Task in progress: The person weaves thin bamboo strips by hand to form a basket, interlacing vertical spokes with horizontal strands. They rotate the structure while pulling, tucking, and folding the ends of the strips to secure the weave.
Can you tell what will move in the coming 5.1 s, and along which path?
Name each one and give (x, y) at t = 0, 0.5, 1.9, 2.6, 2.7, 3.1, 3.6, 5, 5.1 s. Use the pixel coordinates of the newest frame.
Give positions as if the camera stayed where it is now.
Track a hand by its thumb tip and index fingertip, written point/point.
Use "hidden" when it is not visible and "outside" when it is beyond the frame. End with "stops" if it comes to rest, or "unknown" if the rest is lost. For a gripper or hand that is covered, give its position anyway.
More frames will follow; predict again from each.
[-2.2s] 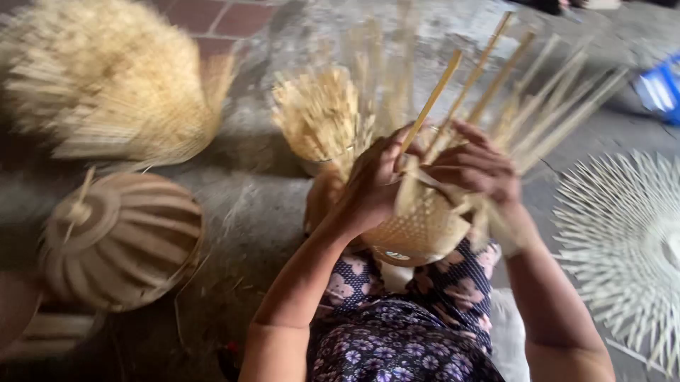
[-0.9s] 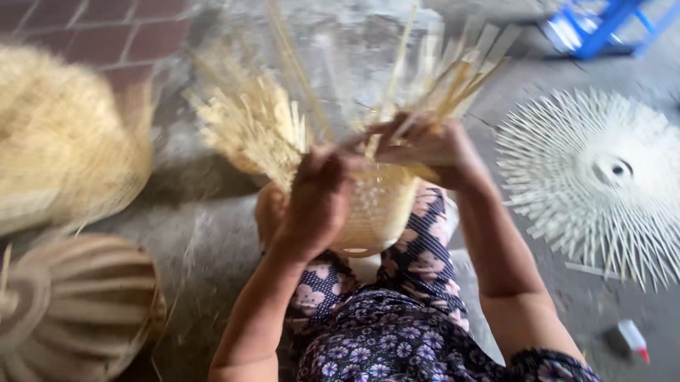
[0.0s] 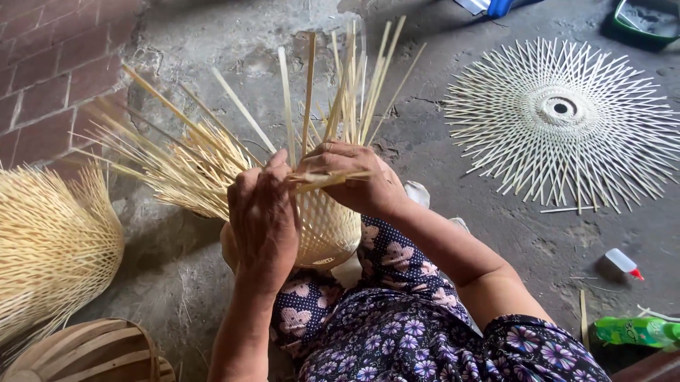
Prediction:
partly woven bamboo basket with long loose strips: (317, 207) (320, 204) (326, 201) (326, 201) (325, 201) (325, 201) (330, 196) stops
left hand: (287, 179)/(293, 167) (304, 187)/(294, 179) (319, 184)/(313, 178) (308, 170)/(304, 164) (310, 171)/(300, 155) (318, 175)/(313, 159) (322, 169)/(322, 161) (326, 173)/(320, 149) (326, 176)/(320, 152)
right hand: (307, 177)/(306, 169) (322, 172)/(320, 168) (317, 166)/(338, 164) (324, 174)/(329, 160) (322, 176)/(327, 169) (326, 168)/(332, 160) (343, 150)/(340, 146) (350, 199)/(355, 179) (349, 202)/(354, 181)

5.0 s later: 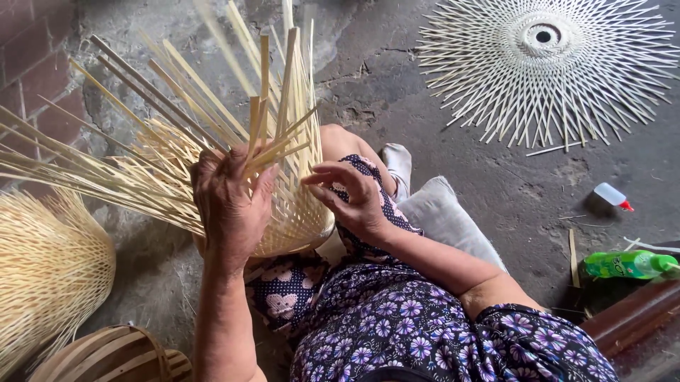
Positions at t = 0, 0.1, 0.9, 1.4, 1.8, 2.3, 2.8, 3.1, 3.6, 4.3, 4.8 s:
partly woven bamboo basket with long loose strips: (285, 193) (284, 193) (282, 195) (285, 196) (282, 197) (281, 200) (272, 200) (271, 197) (268, 202) (268, 206) (268, 199)
left hand: (279, 169)/(263, 145) (280, 171)/(264, 148) (279, 172)/(264, 152) (275, 167)/(256, 152) (271, 174)/(258, 163) (263, 173)/(261, 163) (250, 175)/(243, 176) (252, 178)/(239, 170) (241, 164)/(227, 169) (232, 171)/(214, 167) (232, 181)/(220, 175)
right hand: (313, 190)/(315, 168) (313, 193)/(314, 169) (297, 191)/(290, 172) (287, 165)/(294, 159) (275, 155)/(275, 148) (254, 150)/(272, 137) (252, 151)/(249, 144) (242, 149)/(250, 140) (248, 166)/(255, 157) (231, 169)/(233, 159) (238, 151)/(237, 131)

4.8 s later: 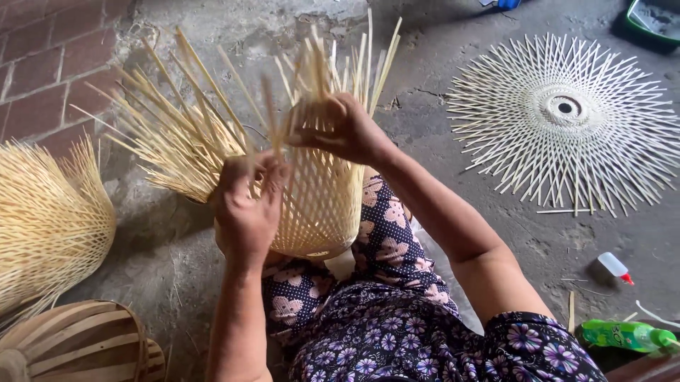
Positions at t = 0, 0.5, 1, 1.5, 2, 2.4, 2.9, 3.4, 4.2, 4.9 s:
partly woven bamboo basket with long loose strips: (310, 193) (304, 193) (321, 196) (321, 195) (310, 197) (295, 194) (299, 192) (308, 197) (316, 198) (322, 198)
left hand: (285, 168)/(279, 160) (267, 166)/(255, 168) (306, 182)/(282, 163) (303, 183)/(274, 160) (285, 184)/(275, 178) (227, 189)/(192, 183) (255, 194)/(244, 189) (270, 189)/(244, 182) (292, 193)/(275, 192) (301, 177)/(288, 171)
right hand: (293, 143)/(295, 126) (280, 129)/(285, 128) (300, 147)/(289, 132) (297, 152)/(291, 137) (299, 160)/(300, 145) (291, 142)/(282, 109) (318, 118)/(316, 107) (310, 123)/(308, 121) (304, 134)/(304, 127) (297, 142)/(301, 132)

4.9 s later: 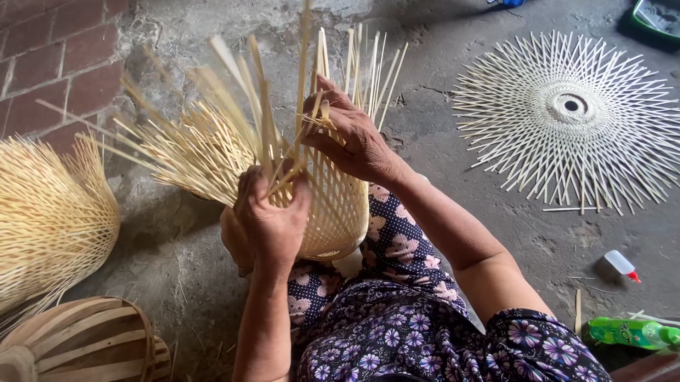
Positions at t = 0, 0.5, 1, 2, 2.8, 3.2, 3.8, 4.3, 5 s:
partly woven bamboo basket with long loose strips: (324, 196) (323, 198) (316, 198) stops
left hand: (304, 176)/(290, 169) (310, 184)/(295, 174) (278, 189)/(277, 188) (305, 202)/(289, 202) (293, 195)/(280, 194) (295, 200)/(285, 204) (293, 196)/(272, 206) (288, 188)/(274, 187) (287, 197)/(281, 197)
right hand: (300, 140)/(304, 130) (299, 155)/(288, 124) (303, 141)/(310, 138) (287, 172)/(286, 154) (297, 149)/(302, 141) (279, 164)/(292, 140) (282, 168)/(283, 154) (290, 184)/(289, 174) (266, 181)/(292, 153)

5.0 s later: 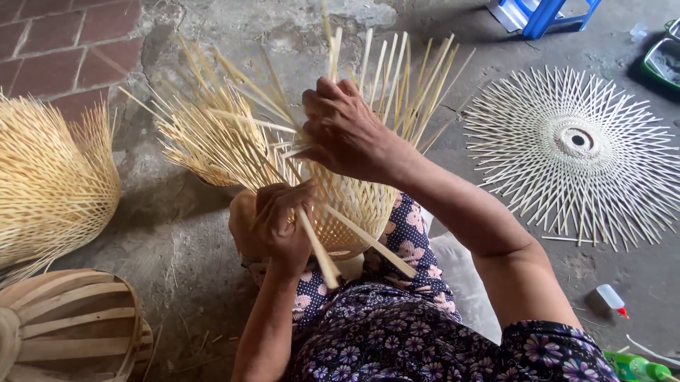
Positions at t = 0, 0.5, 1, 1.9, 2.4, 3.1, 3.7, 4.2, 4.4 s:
partly woven bamboo basket with long loose strips: (336, 195) (332, 199) (377, 188) (348, 201) (349, 194) (343, 196) stops
left hand: (312, 191)/(307, 189) (302, 184)/(295, 189) (341, 183)/(318, 185) (334, 161)/(314, 158) (334, 186)/(319, 178) (333, 180)/(319, 178) (306, 178)/(287, 166) (314, 188)/(302, 183) (326, 192)/(307, 189)
right hand: (295, 171)/(324, 148) (311, 149)/(321, 145) (370, 114)/(371, 92) (330, 147)/(331, 130) (341, 155)/(340, 133) (334, 173)/(328, 153) (332, 146)/(343, 129) (335, 138)/(345, 124) (329, 146)/(332, 111)

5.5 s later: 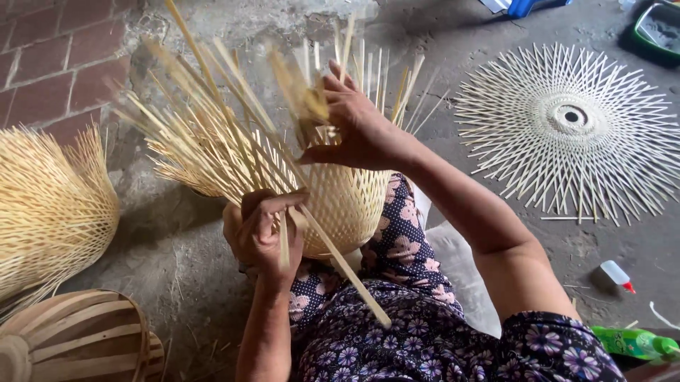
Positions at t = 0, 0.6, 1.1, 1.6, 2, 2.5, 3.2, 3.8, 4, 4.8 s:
partly woven bamboo basket with long loose strips: (328, 194) (327, 196) (327, 198) (322, 192) (311, 190) (328, 193) (324, 197) (312, 191) (309, 184) (324, 190)
left hand: (285, 205)/(289, 202) (308, 196)/(305, 194) (306, 192)/(288, 189) (295, 189)/(279, 189) (281, 177)/(266, 185) (304, 181)/(290, 185) (303, 184)/(286, 183) (277, 176)/(255, 177) (270, 182)/(254, 186) (317, 186)/(300, 185)
right hand: (300, 167)/(309, 132) (306, 163)/(300, 149) (312, 178)/(318, 154) (299, 152)/(308, 137) (306, 141)/(311, 127) (299, 128)/(290, 93) (312, 170)/(316, 154) (307, 128)/(319, 126) (319, 119)/(327, 118) (328, 143)/(305, 145)

